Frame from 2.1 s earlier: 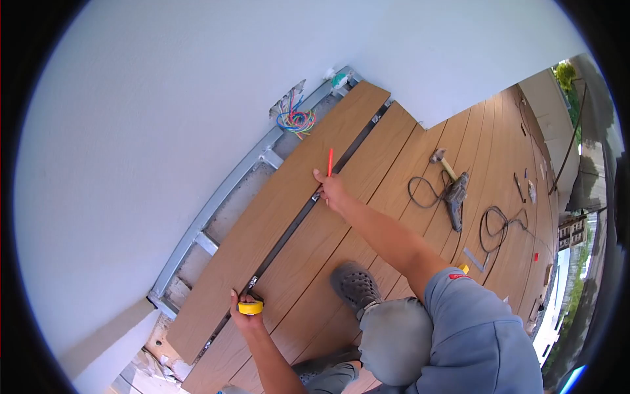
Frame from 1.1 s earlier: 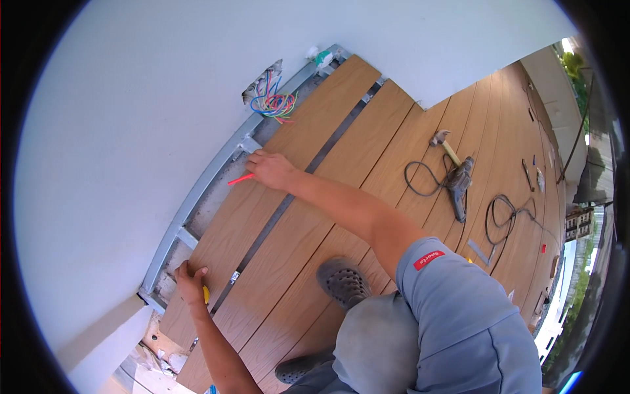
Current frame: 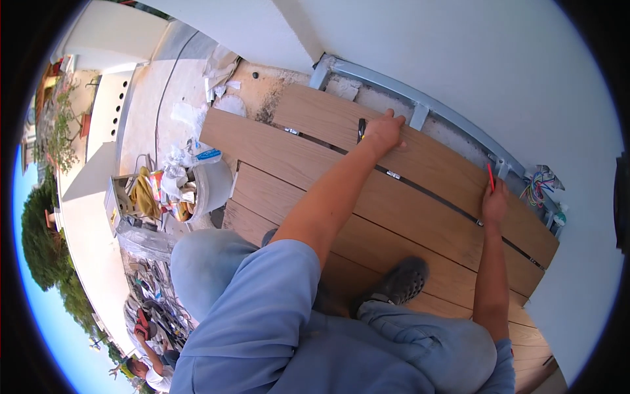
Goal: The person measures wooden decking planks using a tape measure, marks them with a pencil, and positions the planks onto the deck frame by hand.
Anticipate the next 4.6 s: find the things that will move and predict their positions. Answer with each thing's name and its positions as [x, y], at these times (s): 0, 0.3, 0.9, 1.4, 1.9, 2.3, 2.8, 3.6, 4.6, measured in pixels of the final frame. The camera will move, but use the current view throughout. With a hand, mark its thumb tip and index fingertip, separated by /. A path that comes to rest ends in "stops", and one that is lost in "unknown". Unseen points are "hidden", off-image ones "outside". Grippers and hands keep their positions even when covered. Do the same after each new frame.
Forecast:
long brown decking plank: [425, 164] [400, 155] [400, 151] [394, 151] [428, 164] [445, 172] [431, 167] [179, 212] [179, 212]
yellow tape measure: [363, 133] [365, 134] [282, 126] [271, 139] [241, 138] [245, 128] [250, 140] [243, 247] [253, 275]
red pencil: [491, 177] [493, 180] [494, 177] [495, 175] [473, 161] [479, 162] [477, 164] [455, 239] [388, 130]
left hand: [403, 142]/[400, 123] [407, 141]/[401, 122] [282, 98]/[277, 99] [284, 111]/[275, 120] [255, 111]/[253, 117] [263, 101]/[258, 107] [262, 113]/[259, 123] [257, 226]/[255, 225] [271, 260]/[267, 254]
right hand: [491, 184]/[496, 177] [493, 183]/[496, 178] [492, 179]/[494, 174] [492, 178]/[495, 175] [474, 170]/[479, 169] [479, 173]/[483, 176] [479, 174]/[482, 179] [455, 243]/[458, 241] [371, 131]/[380, 129]

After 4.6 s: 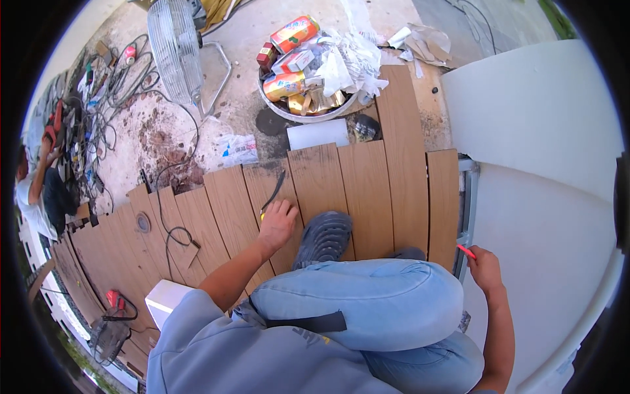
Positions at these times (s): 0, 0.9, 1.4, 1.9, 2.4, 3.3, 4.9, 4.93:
yellow tape measure: [264, 216] [277, 224] stops
red pencil: [467, 252] hidden hidden [410, 202] [396, 205] [409, 208] stops
small decking offcut: [190, 256] [190, 256] [196, 246] [230, 201] [372, 156] [463, 143] [457, 150] [457, 151]
left hand: [294, 219]/[296, 210] [257, 196]/[253, 191] [198, 257]/[190, 247] [235, 216]/[222, 204] [353, 167]/[351, 150] [349, 159]/[353, 146] [344, 156]/[346, 143] [345, 157]/[347, 144]
right hand: [471, 253]/[472, 255] [411, 204]/[413, 202] [419, 199]/[421, 196] [418, 207]/[420, 202] [401, 196]/[403, 186] [466, 158]/[470, 152] [452, 165]/[452, 159] [453, 165]/[453, 159]

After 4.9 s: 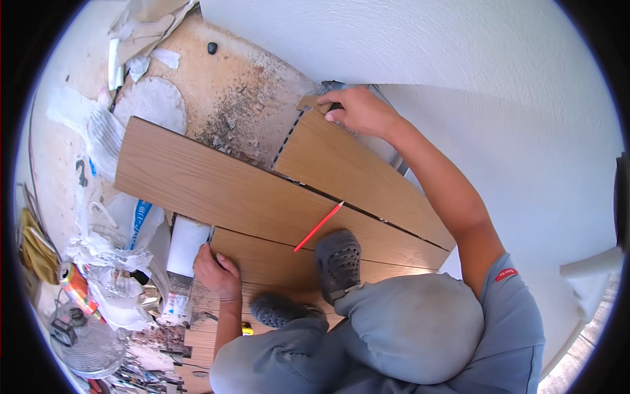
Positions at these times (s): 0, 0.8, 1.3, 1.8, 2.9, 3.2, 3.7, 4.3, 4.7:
right hand: [328, 117]/[323, 102] [332, 107]/[325, 89] [330, 112]/[334, 91] [329, 107]/[332, 89] [337, 110]/[336, 91] [335, 111]/[335, 91] [325, 119]/[332, 92] [327, 129]/[335, 103] [346, 145]/[355, 136]

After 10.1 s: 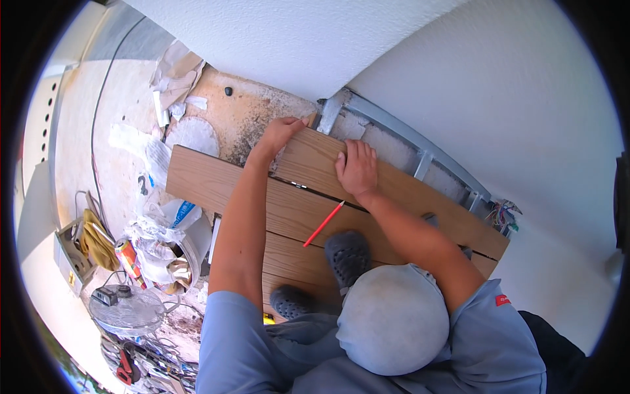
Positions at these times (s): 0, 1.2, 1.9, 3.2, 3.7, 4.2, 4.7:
red pencil: [324, 224] [324, 224] [324, 224] [324, 224] [327, 221] [330, 205] [312, 221]
small decking offcut: [311, 120] [311, 120] [316, 120] [230, 296] [273, 318] [268, 316] [258, 277]
left hand: [305, 121]/[302, 128] [305, 132]/[304, 124] [314, 126]/[309, 125] [234, 306]/[233, 302] [279, 329]/[280, 323] [285, 312]/[264, 311] [267, 341]/[255, 343]

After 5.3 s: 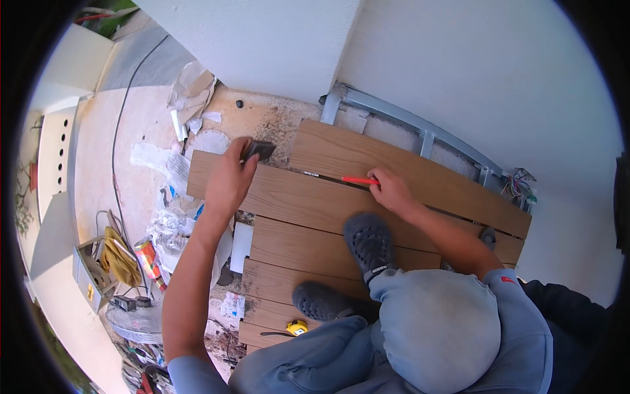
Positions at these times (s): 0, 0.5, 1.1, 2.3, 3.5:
red pencil: [359, 180] [394, 210] [395, 205] [355, 133] [337, 132]
small decking offcut: [259, 150] [320, 112] stops
left hand: [254, 156]/[245, 142] [323, 110]/[313, 112] stops
right hand: [373, 184]/[372, 176] [404, 218]/[403, 210] [406, 214]/[404, 207] [336, 130]/[335, 130] [320, 126]/[324, 125]

